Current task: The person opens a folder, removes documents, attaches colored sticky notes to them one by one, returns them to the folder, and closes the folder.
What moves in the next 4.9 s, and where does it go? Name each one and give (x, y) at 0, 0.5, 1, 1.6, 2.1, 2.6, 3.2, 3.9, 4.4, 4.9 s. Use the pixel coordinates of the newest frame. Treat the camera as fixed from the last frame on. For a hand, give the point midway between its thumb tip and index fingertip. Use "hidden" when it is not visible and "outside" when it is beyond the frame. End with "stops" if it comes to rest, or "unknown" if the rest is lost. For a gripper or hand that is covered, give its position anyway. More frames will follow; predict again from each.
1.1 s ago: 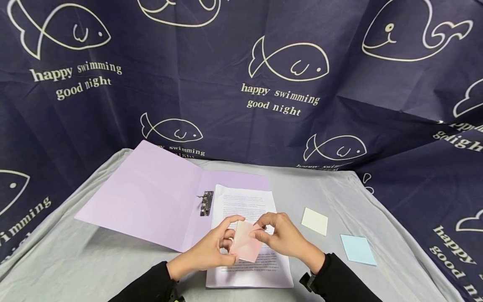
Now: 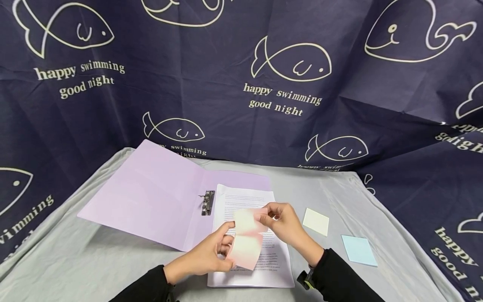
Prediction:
pink sticky note pad: (244, 252) (245, 254) (243, 257) (218, 277) (187, 288) (185, 281) (188, 282) (185, 285) stops
single pink sticky note: (251, 221) (256, 217) (265, 210) (257, 210) (250, 208) (247, 207) (245, 215) (245, 220) (246, 219) (248, 217)
left hand: (236, 248) (236, 253) (234, 256) (217, 266) (197, 281) (196, 270) (196, 273) (200, 267) (208, 267) (210, 271)
right hand: (257, 222) (262, 214) (270, 211) (262, 211) (252, 208) (249, 210) (251, 221) (245, 232) (238, 226) (237, 228)

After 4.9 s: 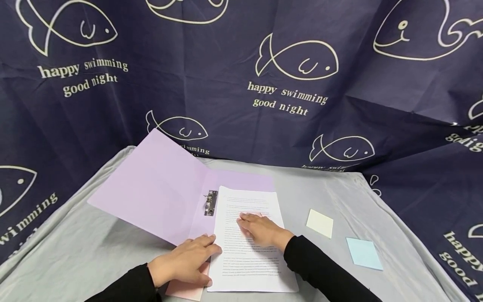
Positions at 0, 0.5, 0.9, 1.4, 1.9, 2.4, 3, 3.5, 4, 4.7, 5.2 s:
right hand: (240, 229) (240, 229) (250, 227) (259, 228) (239, 229) (241, 228) (257, 228) (261, 248) (267, 262) (267, 260) (285, 256)

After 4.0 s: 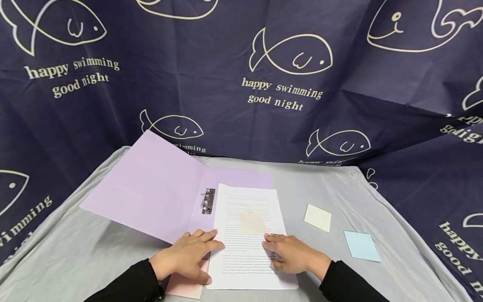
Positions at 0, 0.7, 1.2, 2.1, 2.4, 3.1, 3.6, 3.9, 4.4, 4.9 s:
printed paper sheet: (250, 237) (250, 237) (250, 237) (250, 237) (250, 236) (251, 233) (252, 226) (249, 216) (239, 204) (229, 189)
left hand: (214, 269) (214, 270) (214, 269) (217, 275) (216, 276) (210, 282) (209, 271) (205, 253) (192, 233) (179, 219)
right hand: (265, 259) (265, 257) (283, 252) (296, 260) stops

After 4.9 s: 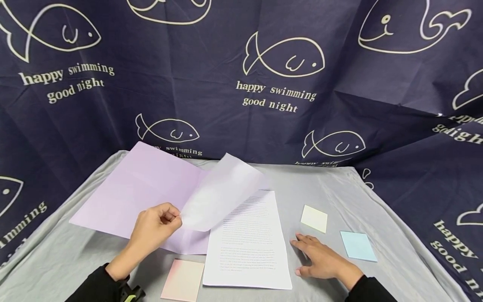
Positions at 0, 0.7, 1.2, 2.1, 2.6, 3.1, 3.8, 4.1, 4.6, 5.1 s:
printed paper sheet: (224, 191) (209, 182) (196, 171) (183, 181) stops
left hand: (174, 222) (153, 208) (141, 202) (128, 201) (127, 201) (145, 195) (191, 230) (201, 250) (202, 284) (198, 287)

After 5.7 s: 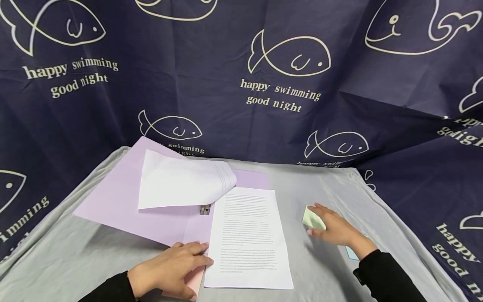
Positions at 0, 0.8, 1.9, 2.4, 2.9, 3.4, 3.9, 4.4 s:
pale green sticky note pad: (314, 219) (314, 218) (312, 210) (289, 209) (267, 217) (257, 230) (250, 236) (247, 238)
left hand: (200, 287) (200, 287) (200, 288) (203, 280) (214, 264) (231, 244) stops
right hand: (307, 222) (316, 223) (313, 216) (291, 214) (269, 224) (259, 236) (252, 243) (246, 244)

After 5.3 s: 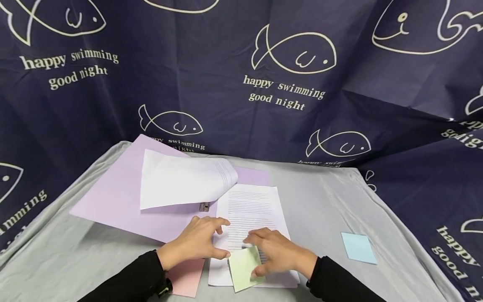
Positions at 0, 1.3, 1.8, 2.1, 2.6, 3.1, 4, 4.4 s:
pale green sticky note pad: (246, 268) (246, 246) (244, 245) (243, 243) (240, 246) stops
single pale green sticky note: hidden hidden hidden hidden (242, 237) (246, 234) (251, 226) (254, 222)
right hand: (246, 260) (247, 237) (242, 239) (238, 249) (246, 244) (248, 237) (255, 224) (259, 220)

